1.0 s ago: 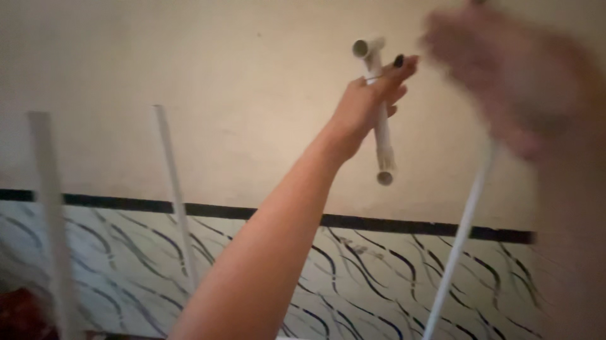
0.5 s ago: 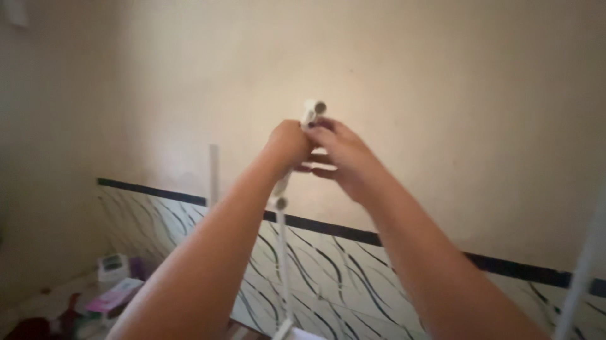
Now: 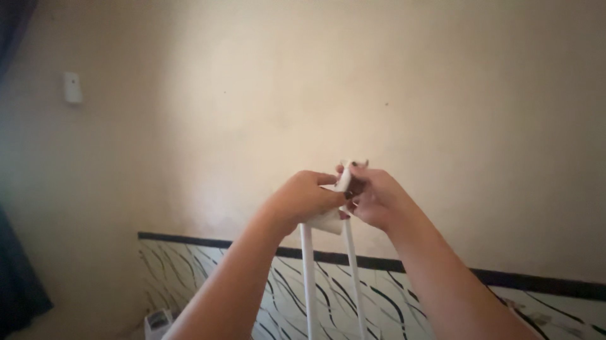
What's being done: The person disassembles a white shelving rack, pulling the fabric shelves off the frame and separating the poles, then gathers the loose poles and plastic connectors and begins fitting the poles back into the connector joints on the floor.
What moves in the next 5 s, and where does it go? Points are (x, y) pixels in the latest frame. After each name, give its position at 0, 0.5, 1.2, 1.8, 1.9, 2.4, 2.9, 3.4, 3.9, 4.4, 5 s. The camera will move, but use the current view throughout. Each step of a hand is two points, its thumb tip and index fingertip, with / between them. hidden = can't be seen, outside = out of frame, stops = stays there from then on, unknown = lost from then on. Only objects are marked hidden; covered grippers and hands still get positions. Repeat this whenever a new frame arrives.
white plastic H-shaped connector: (333, 196) (336, 175) (311, 188) (312, 177) (308, 179) (318, 185) (318, 187) (319, 191) (321, 194) (326, 194) (335, 175)
left hand: (341, 199)/(342, 188) (327, 191)/(320, 158) (290, 192)/(295, 174) (281, 170)/(283, 168) (278, 169)/(278, 172) (305, 180)/(288, 204) (312, 189)/(294, 211) (310, 196)/(293, 222) (311, 201)/(291, 227) (320, 194)/(301, 194) (314, 169)/(326, 188)
right hand: (353, 169)/(343, 171) (365, 166)/(360, 159) (339, 180)/(330, 177) (329, 182)/(324, 167) (326, 180)/(322, 170) (335, 168)/(326, 176) (329, 168)/(319, 173) (335, 171)/(327, 180) (339, 172)/(333, 183) (333, 175)/(332, 186) (335, 13)/(350, 51)

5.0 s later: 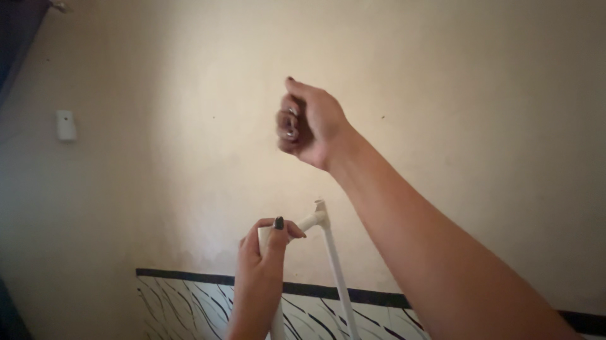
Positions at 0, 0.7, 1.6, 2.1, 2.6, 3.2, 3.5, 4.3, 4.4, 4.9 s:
white plastic H-shaped connector: (301, 226) (287, 228) (286, 213) (288, 212) (290, 214) (288, 220) (298, 220) (300, 224) (302, 222) (299, 197)
left hand: (280, 223)/(295, 237) (274, 225)/(284, 234) (272, 205)/(291, 222) (267, 201)/(290, 226) (295, 222)/(299, 214) (272, 218)/(294, 227) (248, 211)/(293, 211) (276, 220)/(305, 231) (278, 215)/(305, 218) (213, 277)/(288, 246)
right hand: (292, 87)/(306, 119) (251, 181)/(273, 184) (288, 187)/(297, 216) (298, 191)/(295, 218) (301, 194)/(295, 216) (303, 200)/(301, 225) (331, 184)/(314, 194) (318, 198)/(312, 208) (318, 198)/(310, 205) (363, 224)/(341, 225)

